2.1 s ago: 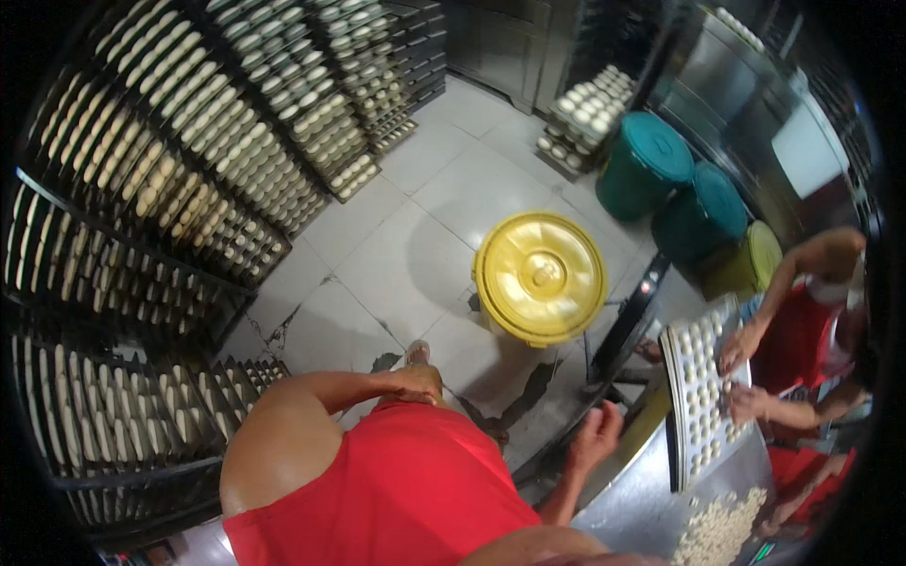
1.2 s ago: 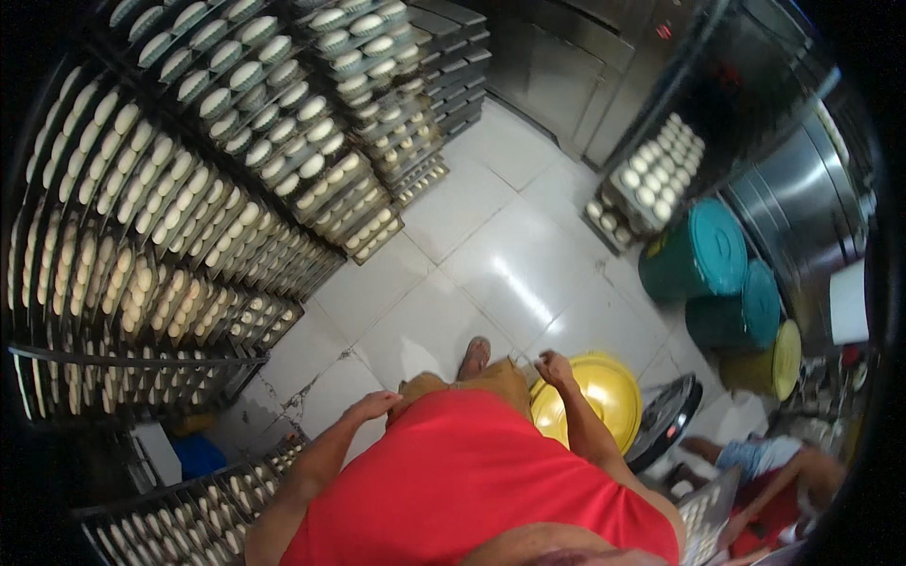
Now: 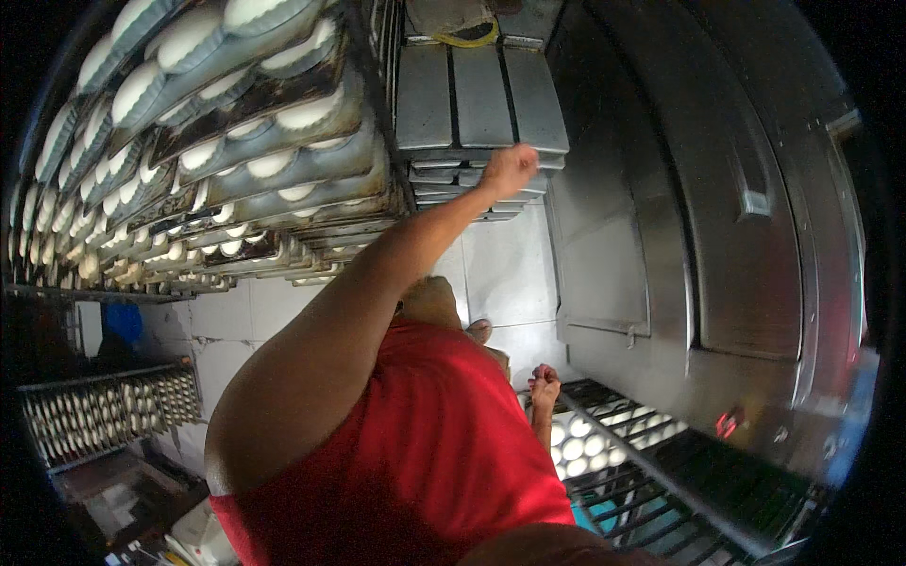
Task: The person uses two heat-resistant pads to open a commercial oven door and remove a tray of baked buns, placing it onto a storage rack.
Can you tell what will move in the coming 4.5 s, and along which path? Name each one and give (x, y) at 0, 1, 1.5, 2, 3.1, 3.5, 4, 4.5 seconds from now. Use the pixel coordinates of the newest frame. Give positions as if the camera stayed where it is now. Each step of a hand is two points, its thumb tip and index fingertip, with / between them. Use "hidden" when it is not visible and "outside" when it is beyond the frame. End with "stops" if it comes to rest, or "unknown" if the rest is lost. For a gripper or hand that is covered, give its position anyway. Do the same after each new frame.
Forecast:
yellow-edged oven pad: (470, 34) outside (604, 138) (603, 225) (636, 281) (629, 268) (635, 256) (608, 356)
grey-beige cloth oven pad: (444, 14) hidden hidden (456, 16) (593, 263) (580, 258) (586, 228) (649, 177)
left hand: (536, 165)/(535, 159) (471, 6)/outside (611, 156)/(612, 145) (462, 38)/(455, 31) (604, 244)/(613, 254) (605, 261)/(610, 270) (612, 232)/(629, 219) (661, 181)/(667, 182)
right hand: (539, 367)/(537, 367) (569, 242)/(563, 243) (631, 142)/(600, 133) (633, 203)/(607, 192) (639, 268)/(635, 261) (626, 258)/(626, 251) (641, 238)/(642, 240) (634, 344)/(628, 344)

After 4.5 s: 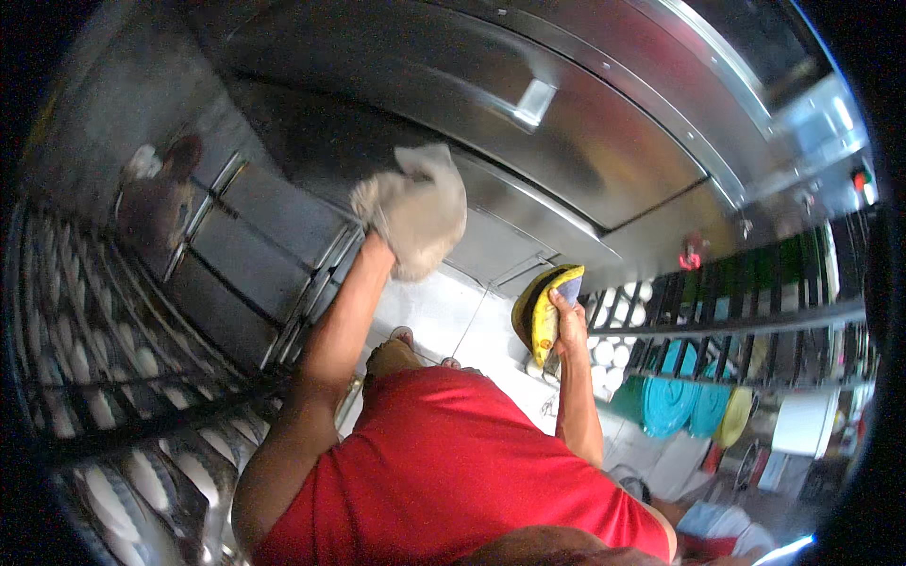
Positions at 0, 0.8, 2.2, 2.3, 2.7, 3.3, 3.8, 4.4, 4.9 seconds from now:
yellow-edged oven pad: (546, 311) (606, 386) (677, 282) (661, 284) (556, 306) (556, 307) (552, 300) (553, 292) (545, 293)
grey-beige cloth oven pad: (416, 209) (406, 219) (338, 208) (396, 207) (435, 218) (431, 215) (429, 211) (428, 209) (418, 207)
steel oven door: (460, 88) (433, 157) (417, 187) stops
left hand: (431, 183)/(438, 168) (425, 179)/(439, 169) (360, 192)/(347, 180) (427, 206)/(408, 181) (474, 237)/(463, 201) (463, 218)/(449, 186) (467, 220)/(460, 184) (464, 222)/(458, 181) (456, 214)/(449, 179)
right hand: (554, 292)/(550, 295) (626, 389)/(619, 372) (676, 275)/(683, 253) (657, 289)/(669, 256) (532, 319)/(542, 271) (533, 319)/(533, 281) (521, 307)/(531, 261) (513, 298)/(537, 243) (512, 304)/(512, 267)

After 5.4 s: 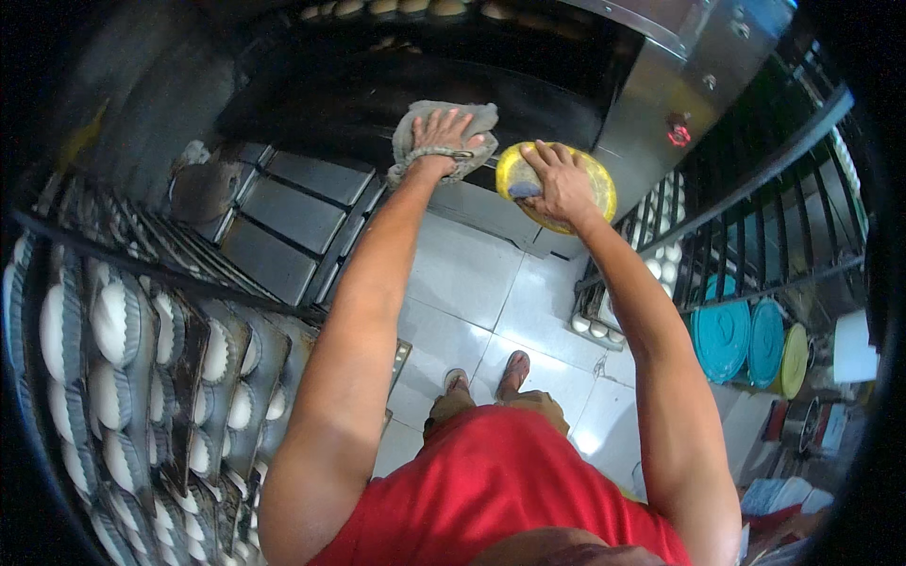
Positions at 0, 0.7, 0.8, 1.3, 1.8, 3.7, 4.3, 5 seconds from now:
yellow-edged oven pad: (555, 184) (558, 185) (559, 184) (559, 186) (557, 185) (558, 179) (691, 70) (555, 186)
right hand: (529, 196)/(527, 147) (539, 196)/(528, 155) (539, 197)/(528, 156) (538, 201)/(525, 159) (538, 201)/(524, 158) (531, 195)/(528, 150) (721, 53)/(704, 50) (551, 173)/(560, 139)

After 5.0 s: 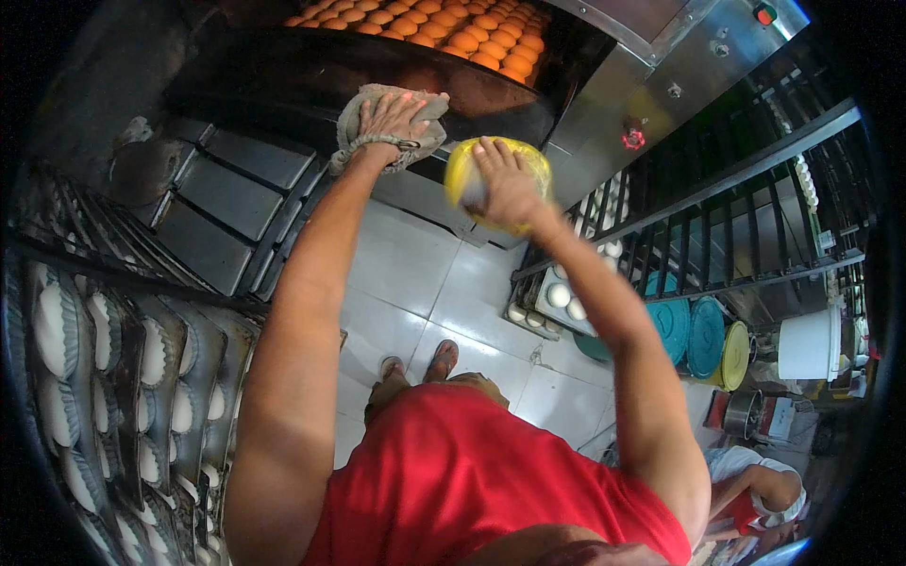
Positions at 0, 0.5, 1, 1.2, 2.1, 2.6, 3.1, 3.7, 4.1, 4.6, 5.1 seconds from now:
yellow-edged oven pad: (498, 180) (492, 177) (490, 180) (492, 179) (696, 46) (738, 64) (744, 68) (750, 71) (754, 80) (713, 123) (513, 112)
grey-beige cloth oven pad: (391, 126) (384, 127) (380, 127) (379, 127) (365, 131) (341, 122) (362, 120) (368, 89) (423, 50) (445, 46) (417, 59)
metal tray of baked buns: hidden hidden (497, 36) (497, 36) (497, 36) (497, 36) (497, 36) (497, 36) (488, 16) (498, 31) (486, 31)
left hand: (422, 126)/(417, 102) (419, 127)/(414, 101) (413, 130)/(408, 104) (413, 130)/(406, 103) (385, 123)/(377, 105) (364, 88)/(339, 76) (343, 74)/(378, 60) (400, 75)/(385, 67) (429, 49)/(424, 50) (462, 54)/(457, 56) (421, 56)/(415, 55)
right hand: (495, 167)/(508, 133) (470, 190)/(463, 142) (470, 191)/(462, 154) (472, 191)/(467, 158) (703, 32)/(720, 13) (740, 38)/(746, 17) (747, 44)/(755, 24) (752, 50)/(761, 29) (756, 53)/(762, 32) (722, 111)/(725, 109) (545, 91)/(527, 91)

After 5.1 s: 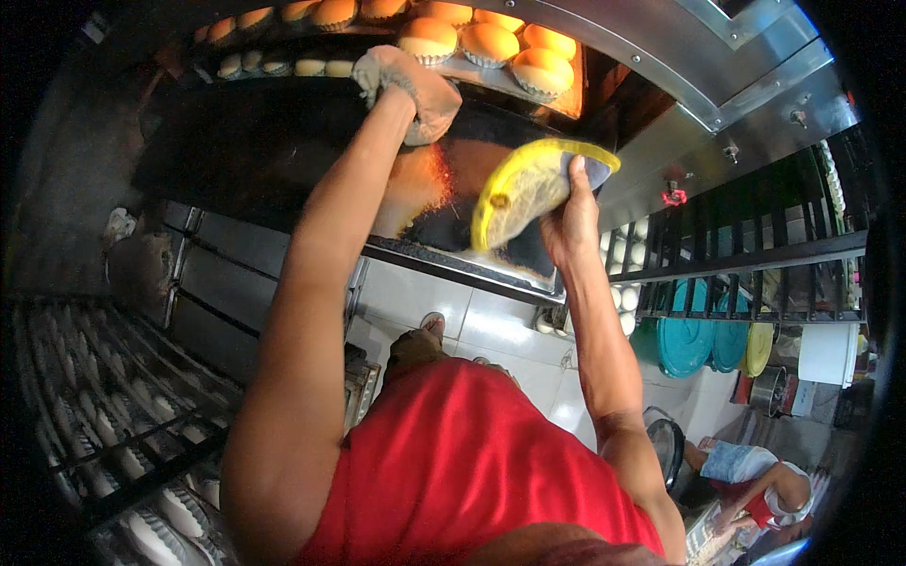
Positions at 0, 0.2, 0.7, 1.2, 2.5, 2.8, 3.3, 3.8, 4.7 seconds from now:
yellow-edged oven pad: (539, 187) (544, 193) (537, 274) (564, 391) (613, 502) (628, 480) (655, 435) (665, 401) (636, 392)
grey-beige cloth oven pad: (409, 92) (369, 145) (317, 230) (339, 418) (517, 479) (535, 460) (556, 416) (613, 340) (581, 381)
metal tray of baked buns: (490, 47) (479, 73) (459, 129) (456, 304) (630, 427) (642, 404) (656, 348) (691, 286) (694, 249)
left hand: (412, 88)/(405, 86) (390, 122)/(379, 120) (362, 201)/(336, 187) (377, 397)/(351, 388) (542, 486)/(537, 478) (558, 464)/(553, 455) (571, 422)/(567, 412) (632, 342)/(615, 334) (624, 375)/(616, 358)
right hand: (580, 159)/(555, 152) (594, 180)/(570, 165) (558, 239)/(550, 228) (574, 372)/(571, 349) (621, 495)/(627, 482) (634, 474)/(637, 462) (661, 422)/(662, 413) (678, 391)/(674, 385) (648, 385)/(641, 368)

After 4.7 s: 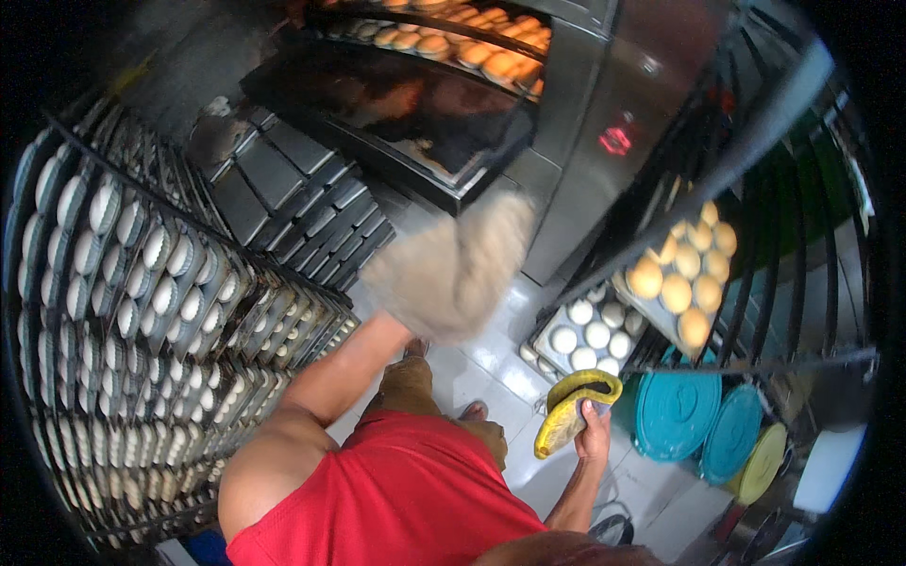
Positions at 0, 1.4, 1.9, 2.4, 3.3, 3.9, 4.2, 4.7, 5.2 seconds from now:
yellow-edged oven pad: (572, 410) (440, 69) (477, 132) (488, 290) (514, 560) (601, 532) (635, 486) (659, 421) (624, 337)
grey-beige cloth oven pad: (450, 269) (402, 66) (319, 102) (265, 259) (365, 442) (476, 436) (520, 402) (612, 297) (466, 355)
metal tray of baked buns: (432, 42) (399, 19) (403, 42) (368, 132) (543, 409) (634, 386) (655, 341) (697, 263) (699, 261)
left hand: (508, 291)/(508, 274) (420, 71)/(409, 62) (348, 86)/(343, 81) (305, 236)/(298, 223) (393, 464)/(400, 444) (508, 458)/(525, 436) (553, 422)/(559, 404) (638, 309)/(623, 300) (482, 365)/(492, 348)
right hand: (587, 402)/(590, 386) (450, 45)/(448, 44) (482, 102)/(485, 101) (484, 267)/(495, 245) (514, 552)/(528, 536) (609, 523)/(617, 511) (646, 472)/(650, 462) (678, 408)/(676, 399) (651, 327)/(650, 324)

